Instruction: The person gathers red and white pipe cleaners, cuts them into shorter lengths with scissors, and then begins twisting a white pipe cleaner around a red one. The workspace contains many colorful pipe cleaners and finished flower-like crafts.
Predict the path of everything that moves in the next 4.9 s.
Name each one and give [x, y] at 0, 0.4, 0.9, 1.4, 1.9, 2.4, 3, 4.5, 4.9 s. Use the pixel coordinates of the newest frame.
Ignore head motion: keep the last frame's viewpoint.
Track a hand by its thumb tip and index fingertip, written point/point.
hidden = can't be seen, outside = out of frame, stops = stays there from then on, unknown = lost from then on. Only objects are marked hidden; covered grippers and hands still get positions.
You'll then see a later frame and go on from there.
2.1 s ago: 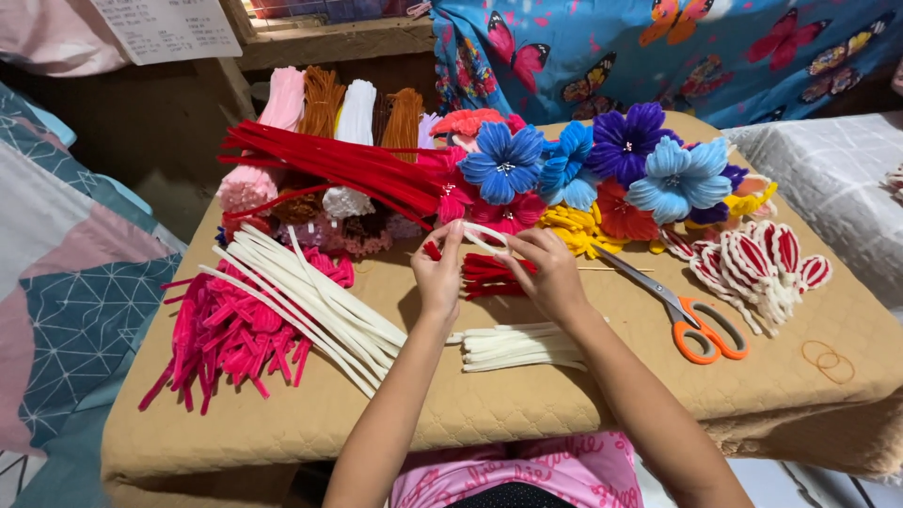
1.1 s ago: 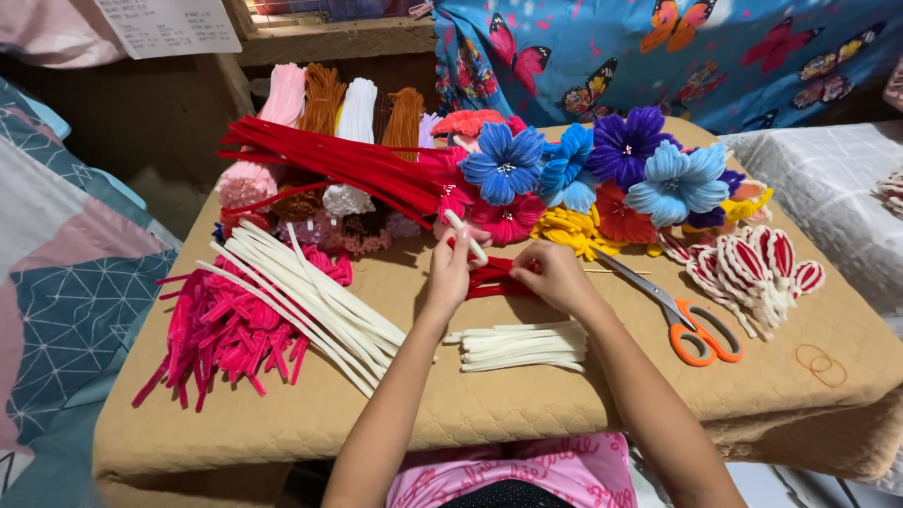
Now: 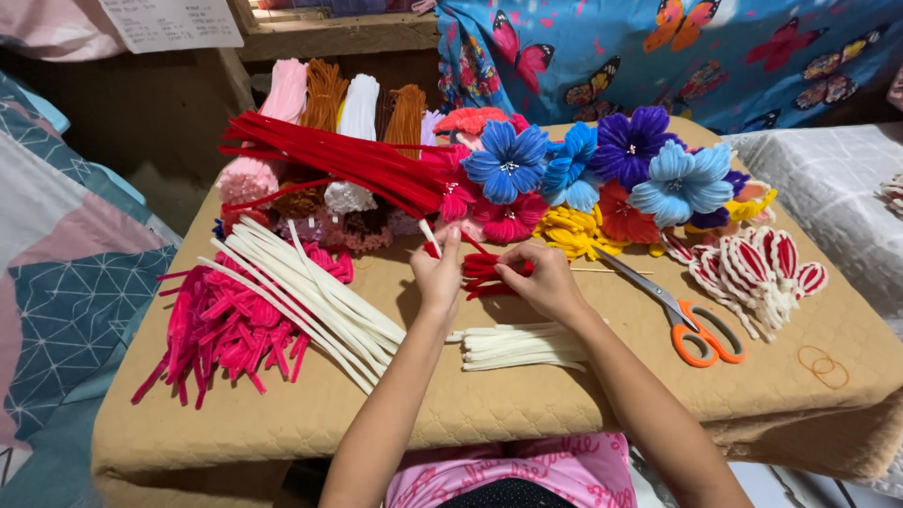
short white pipe cleaner: [432, 238] [404, 228] [451, 232] [480, 248] [437, 238] [453, 235] [462, 240] [501, 239] [490, 238]
short red pipe cleaner: [480, 248] [482, 236] [517, 257] [513, 250] [494, 240] [500, 251] [527, 258] [460, 236] [471, 240]
left hand: [460, 228]/[457, 224] [426, 209]/[424, 210] [486, 243]/[478, 235] [520, 254]/[514, 247] [469, 226]/[466, 227] [485, 229]/[478, 234] [467, 225]/[489, 207] [484, 235]/[473, 231] [497, 243]/[486, 239]
right hand: [499, 269]/[498, 264] [523, 255]/[519, 249] [548, 226]/[543, 214] [517, 253]/[523, 223] [511, 249]/[511, 236] [503, 274]/[502, 238] [485, 264]/[482, 256] [511, 255]/[509, 251] [500, 256]/[500, 252]

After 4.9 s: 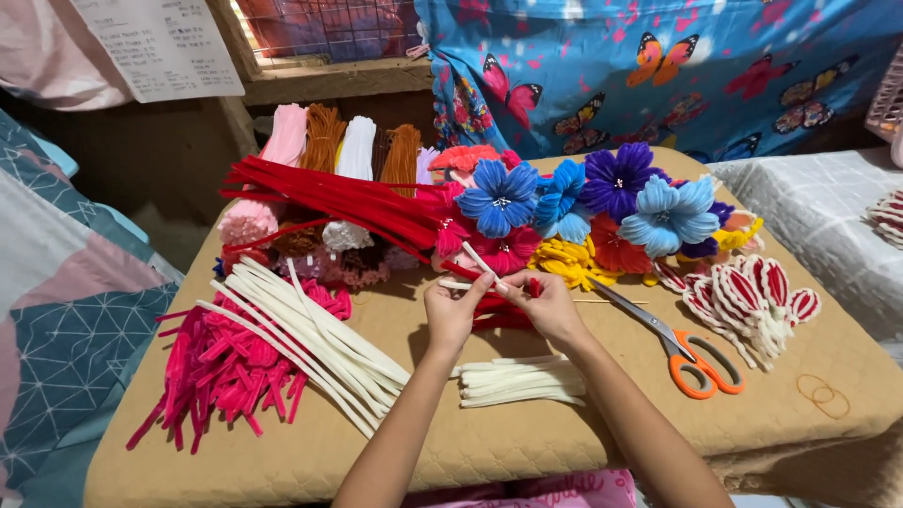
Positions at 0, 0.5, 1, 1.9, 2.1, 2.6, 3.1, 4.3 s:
left hand: [491, 275]/[481, 271] [501, 280]/[496, 278] [506, 285]/[503, 288] [499, 277]/[498, 278] [499, 273]/[498, 271] [487, 266]/[484, 270] [476, 262]/[473, 272] [450, 261]/[440, 261]
right hand: [494, 288]/[495, 283] [497, 288]/[497, 283] [533, 259]/[508, 260] [511, 288]/[508, 282] [498, 296]/[496, 291] [498, 295]/[498, 295] [503, 294]/[502, 292] [519, 283]/[517, 283]

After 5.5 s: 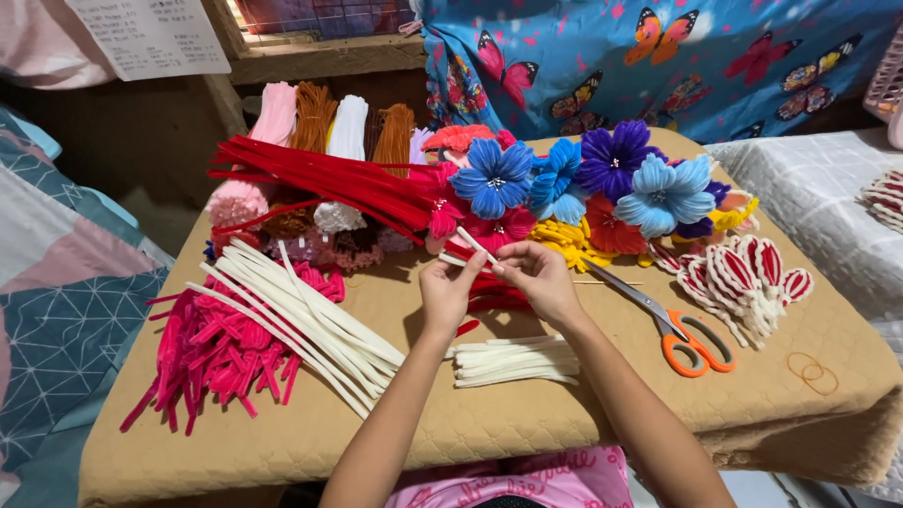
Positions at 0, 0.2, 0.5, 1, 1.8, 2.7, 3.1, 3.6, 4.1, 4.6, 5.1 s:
short white pipe cleaner: [477, 250] [479, 250] [475, 249] [473, 244] [428, 228] [482, 257] [436, 242] [462, 252] [487, 276] [491, 273] [494, 271]
short red pipe cleaner: [467, 255] [468, 257] [463, 254] [467, 249] [424, 231] [477, 261] [463, 259] [457, 253] [487, 281] [491, 276] [493, 273]
left hand: [487, 253]/[481, 252] [481, 251]/[474, 255] [486, 251]/[478, 251] [494, 258]/[488, 253] [449, 242]/[449, 244] [497, 261]/[491, 267] [447, 246]/[442, 249] [474, 261]/[465, 263] [458, 248]/[439, 217] [510, 310]/[507, 332] [506, 264]/[511, 299]
right hand: [493, 269]/[497, 249] [498, 265]/[505, 237] [493, 267]/[501, 240] [490, 263]/[490, 247] [513, 275]/[509, 272] [502, 255]/[500, 253] [499, 262]/[499, 259] [490, 270]/[488, 266] [516, 270]/[519, 268] [501, 302]/[505, 285] [322, 312]/[320, 309]

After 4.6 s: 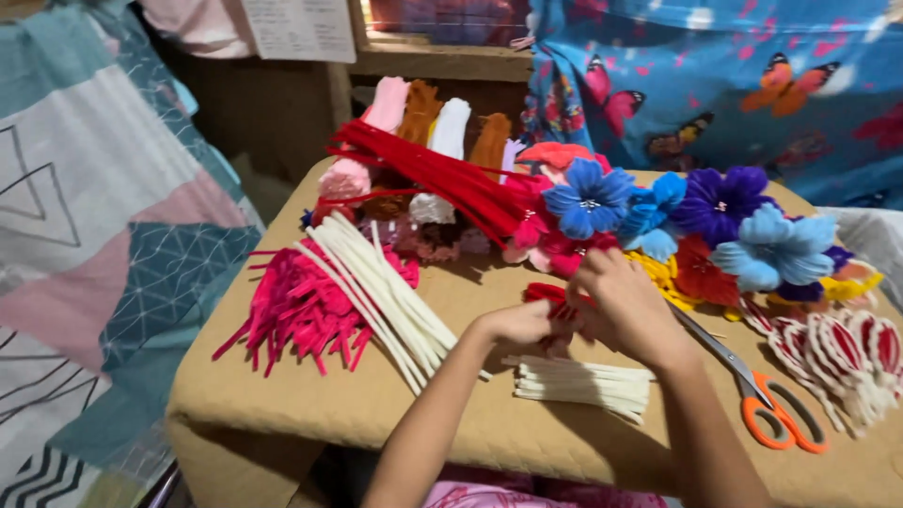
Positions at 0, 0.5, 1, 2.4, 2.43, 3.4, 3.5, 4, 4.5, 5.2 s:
short white pipe cleaner: [566, 292] [566, 291] [531, 268] [495, 264] [494, 263] [557, 285] [559, 285] [493, 266] [487, 267] [556, 293]
short red pipe cleaner: [565, 295] [565, 292] [530, 271] [493, 268] [492, 267] [554, 286] [555, 286] [490, 268] [484, 270] [555, 293]
long white pipe cleaner: hidden hidden [545, 257] [566, 250] [571, 249] [577, 301] [579, 304] [523, 259] [513, 257] [599, 262]
left hand: [584, 331]/[576, 352] [580, 286]/[578, 322] [550, 258]/[563, 239] [499, 243]/[508, 224] [497, 243]/[507, 224] [592, 262]/[593, 285] [594, 265]/[596, 291] [501, 245]/[512, 232] [492, 246]/[503, 231] [587, 291]/[584, 309]
right hand: [577, 321]/[585, 305] [405, 296]/[403, 293] [567, 279]/[563, 276] [636, 252]/[627, 240] [640, 251]/[631, 239] [574, 283]/[597, 266] [574, 285]/[596, 269] [557, 296]/[566, 273] [562, 288]/[562, 280] [584, 278]/[584, 277]

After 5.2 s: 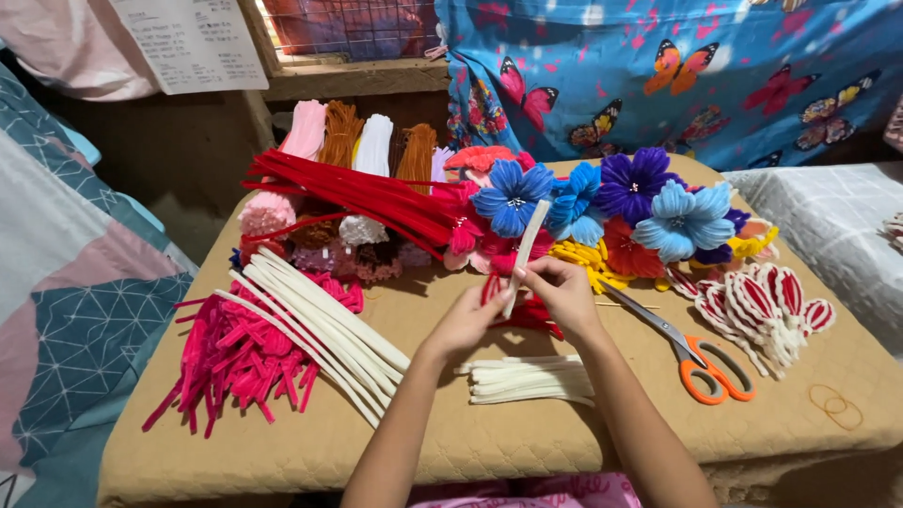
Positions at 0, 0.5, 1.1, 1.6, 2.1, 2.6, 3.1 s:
short white pipe cleaner: [490, 292] [463, 283] hidden hidden hidden hidden hidden
short red pipe cleaner: [488, 292] [461, 285] [482, 299] [470, 290] [476, 297] [488, 302] [488, 308]
long white pipe cleaner: [525, 257] [487, 297] [538, 368] [566, 389] [548, 379] [518, 370] [504, 398]
left hand: [517, 286]/[517, 303] [483, 277]/[500, 268] [507, 302]/[506, 316] [492, 298]/[506, 288] [488, 314]/[501, 311] [503, 313]/[506, 328] [507, 312]/[511, 327]
right hand: [513, 274]/[514, 273] [525, 287]/[523, 284] [518, 293]/[516, 297] [508, 322]/[507, 333] [495, 314]/[493, 320] [495, 302]/[494, 299] [496, 307]/[495, 305]

